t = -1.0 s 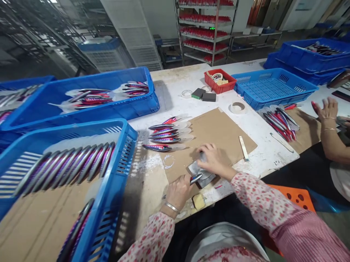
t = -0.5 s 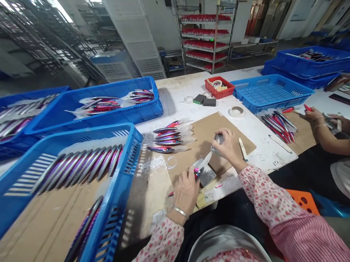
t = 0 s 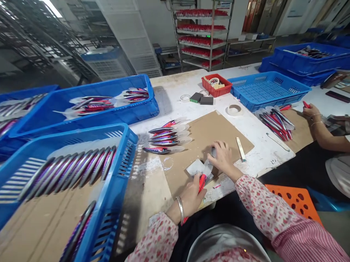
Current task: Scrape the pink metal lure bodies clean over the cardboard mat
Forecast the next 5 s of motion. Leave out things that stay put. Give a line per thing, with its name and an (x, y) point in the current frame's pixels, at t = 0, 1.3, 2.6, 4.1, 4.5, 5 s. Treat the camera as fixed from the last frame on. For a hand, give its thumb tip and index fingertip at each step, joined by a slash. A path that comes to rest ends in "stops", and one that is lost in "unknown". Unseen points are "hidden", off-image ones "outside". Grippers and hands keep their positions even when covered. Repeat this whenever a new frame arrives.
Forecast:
pink and purple metal lure: (196, 194) (190, 184) (189, 181) (195, 187) stops
gray sanding block: (215, 153) (210, 162) (204, 164) (213, 149) (214, 151) (212, 155)
left hand: (204, 189)/(203, 177) (194, 185)/(198, 175) (197, 181)/(197, 171) (199, 186)/(198, 174) (199, 185)/(198, 174) unknown
right hand: (208, 156)/(208, 150) (206, 168)/(203, 165) (201, 167)/(199, 166) (206, 154)/(207, 148) (209, 152)/(209, 146) (206, 158)/(205, 152)

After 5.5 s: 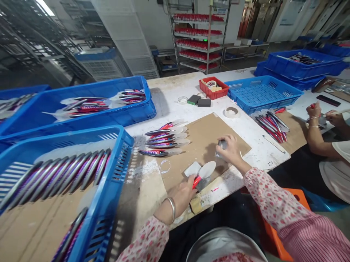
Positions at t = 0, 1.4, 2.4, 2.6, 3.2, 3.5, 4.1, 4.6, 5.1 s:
gray sanding block: (222, 147) (208, 159) (225, 156) stops
cream-handled scraper knife: (238, 149) (238, 149) (237, 148) (241, 145) (217, 159) stops
left hand: (194, 187)/(196, 176) (187, 183)/(190, 183) (193, 183)/(201, 175) stops
right hand: (216, 146)/(216, 141) (200, 163)/(197, 158) (239, 155)/(240, 151) (238, 152)/(238, 150) (210, 171)/(212, 172) stops

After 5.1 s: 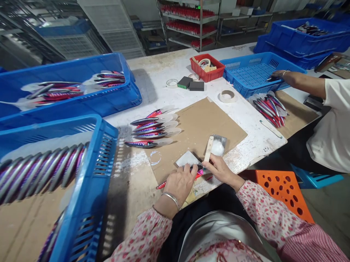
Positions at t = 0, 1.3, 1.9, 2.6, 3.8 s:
gray sanding block: (218, 146) (218, 146) (218, 146) (218, 146) (191, 152)
cream-handled scraper knife: (208, 151) (208, 151) (208, 152) (236, 142) (229, 136)
left hand: (188, 174)/(194, 166) (188, 174)/(194, 167) (187, 174)/(194, 168) (187, 176)/(191, 167) (186, 176)/(187, 171)
right hand: (202, 162)/(206, 165) (203, 162)/(207, 165) (203, 162)/(204, 163) (237, 145)/(239, 143) (194, 157)/(193, 154)

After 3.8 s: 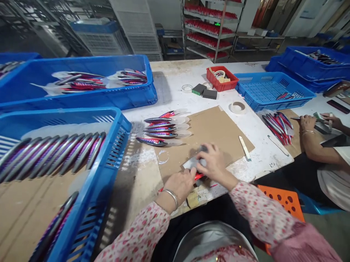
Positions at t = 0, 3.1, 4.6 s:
pink and purple metal lure: (183, 183) (40, 245) (51, 223)
pink and purple metal lure: (152, 142) (152, 142) (189, 194)
gray sanding block: (203, 156) hidden (211, 158)
left hand: (192, 180)/(192, 176) (64, 199)/(61, 189) (195, 188)/(192, 188)

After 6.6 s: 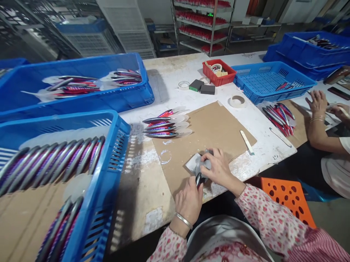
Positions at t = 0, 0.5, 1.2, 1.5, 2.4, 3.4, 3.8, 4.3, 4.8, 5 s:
pink and purple metal lure: (195, 189) (195, 189) (194, 188) (192, 187) (182, 180) (182, 181) (183, 181) (184, 181) (181, 183) (182, 179)
gray sanding block: (207, 162) (209, 147) (210, 148) (212, 149) (211, 148) (193, 155) (194, 159) (209, 149) (191, 157) (205, 150)
left hand: (198, 184)/(196, 184) (198, 183)/(196, 183) (198, 182)/(196, 183) (197, 182)/(195, 181) (186, 179)/(187, 176) stops
right hand: (202, 161)/(202, 156) (203, 157)/(203, 153) (204, 158)/(203, 154) (205, 161)/(204, 157) (204, 157)/(203, 152) (193, 162)/(192, 158) (193, 161)/(192, 157) (199, 158)/(198, 154) (194, 162)/(193, 157) (196, 160)/(195, 156)

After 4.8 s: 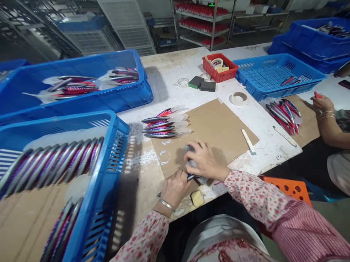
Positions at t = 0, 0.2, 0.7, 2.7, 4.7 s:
pink and purple metal lure: (180, 183) (181, 180) (180, 183) (192, 191) (194, 191)
gray sanding block: (191, 158) (205, 152) (187, 160) (216, 147) (222, 138)
left hand: (188, 178)/(186, 177) (187, 178)/(187, 176) (189, 178)/(185, 174) (200, 187)/(200, 172) (202, 185)/(201, 173)
right hand: (194, 163)/(193, 158) (196, 162)/(195, 157) (188, 166)/(188, 160) (211, 150)/(211, 147) (214, 144)/(214, 142)

